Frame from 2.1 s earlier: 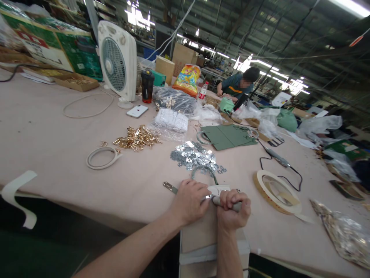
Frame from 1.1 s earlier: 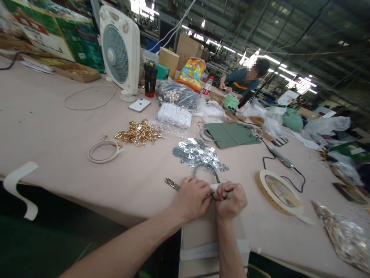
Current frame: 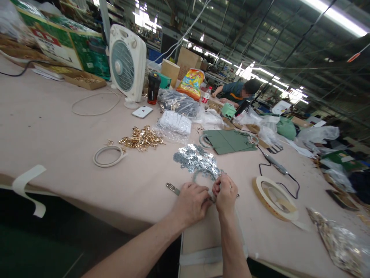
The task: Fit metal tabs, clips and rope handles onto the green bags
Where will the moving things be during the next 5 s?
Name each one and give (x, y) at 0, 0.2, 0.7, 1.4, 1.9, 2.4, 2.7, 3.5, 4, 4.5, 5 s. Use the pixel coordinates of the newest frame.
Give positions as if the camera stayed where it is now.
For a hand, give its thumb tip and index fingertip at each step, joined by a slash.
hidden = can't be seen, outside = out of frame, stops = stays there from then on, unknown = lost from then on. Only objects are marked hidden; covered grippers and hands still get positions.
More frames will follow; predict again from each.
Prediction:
grey cylindrical pressing tool: (219, 188) (222, 195) (222, 195) (221, 208) (216, 205) (219, 195) (213, 190) (219, 198) (213, 200) (233, 213) (227, 215)
left hand: (211, 203)/(209, 200) (210, 204)/(210, 201) (210, 206)/(210, 201) (209, 210)/(210, 200) (209, 210)/(210, 200) (212, 211)/(211, 196) (213, 211)/(211, 196) (213, 214)/(210, 198) (212, 213)/(210, 199) (213, 214)/(213, 192) (193, 207)/(200, 193)
right hand: (223, 175)/(218, 186) (233, 182)/(227, 192) (234, 183)/(228, 194) (237, 201)/(229, 210) (222, 193)/(215, 203) (229, 181)/(221, 191) (220, 171)/(215, 180) (226, 185)/(222, 196) (219, 186)/(216, 200) (254, 206)/(242, 211) (239, 207)/(229, 211)

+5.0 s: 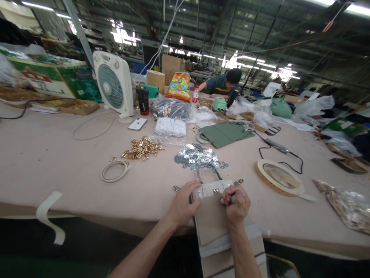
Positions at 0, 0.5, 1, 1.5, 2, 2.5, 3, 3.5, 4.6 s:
grey cylindrical pressing tool: (229, 199) (232, 200) (203, 201) (199, 197) (192, 186) (192, 185) (191, 188) (194, 191) (263, 169)
beige-backed bag panel with green handle: (217, 212) (219, 213) (218, 212) (215, 209) (215, 207) (212, 210) (212, 210) (214, 210) (225, 208)
left hand: (198, 199)/(202, 186) (198, 196)/(202, 187) (197, 196)/(201, 186) (195, 195)/(202, 187) (200, 204)/(203, 193) (206, 209)/(203, 192) (205, 209)/(204, 193) (206, 212)/(204, 189) (202, 205)/(203, 184)
right hand: (238, 190)/(231, 196) (244, 188)/(236, 195) (222, 189)/(212, 198) (219, 189)/(210, 196) (204, 172)/(199, 181) (207, 165)/(203, 175) (208, 171)/(204, 183) (214, 177)/(210, 188) (256, 167)/(256, 168)

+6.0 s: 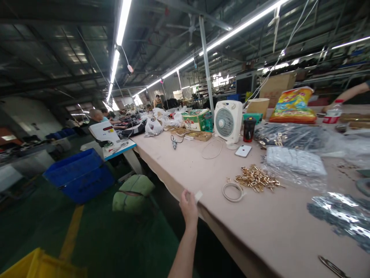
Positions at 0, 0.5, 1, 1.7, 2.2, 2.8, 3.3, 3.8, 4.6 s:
strip of off-white tape: (197, 198) (182, 219) (275, 234) (292, 275) outside outside outside outside outside
left hand: (192, 193)/(189, 190) (199, 197)/(199, 203) (272, 234)/(270, 243) outside outside outside outside outside outside

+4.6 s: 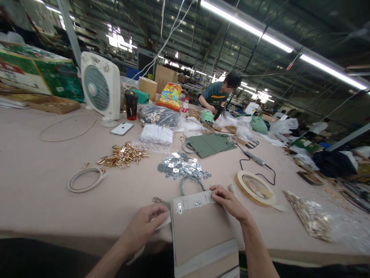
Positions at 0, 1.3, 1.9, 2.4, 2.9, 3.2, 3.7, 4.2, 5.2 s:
strip of off-white tape: (154, 233) (161, 224) (158, 227) (164, 232) (161, 219) (163, 223) (163, 223) (164, 221) (164, 225)
left hand: (169, 213)/(170, 217) (165, 223)/(173, 208) (161, 227)/(171, 206) (165, 227)/(169, 227) (165, 214)/(164, 220) (167, 216)/(167, 222) (167, 216)/(168, 221) (166, 216)/(168, 219) (161, 228)/(171, 203)
right hand: (214, 195)/(216, 201) (210, 193)/(210, 191) (167, 225)/(161, 220) (172, 223)/(168, 228) (184, 227)/(179, 230) (206, 201)/(204, 205) (198, 200)/(199, 207) (197, 204)/(196, 199) (171, 223)/(166, 214)

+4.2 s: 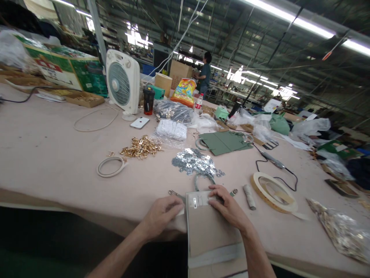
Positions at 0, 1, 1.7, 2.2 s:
left hand: (182, 207)/(184, 210) (177, 217)/(186, 196) (181, 216)/(188, 214) (181, 211)/(181, 215)
right hand: (211, 199)/(210, 195) (187, 213)/(183, 205) (187, 213)/(183, 216) (186, 220)/(182, 224)

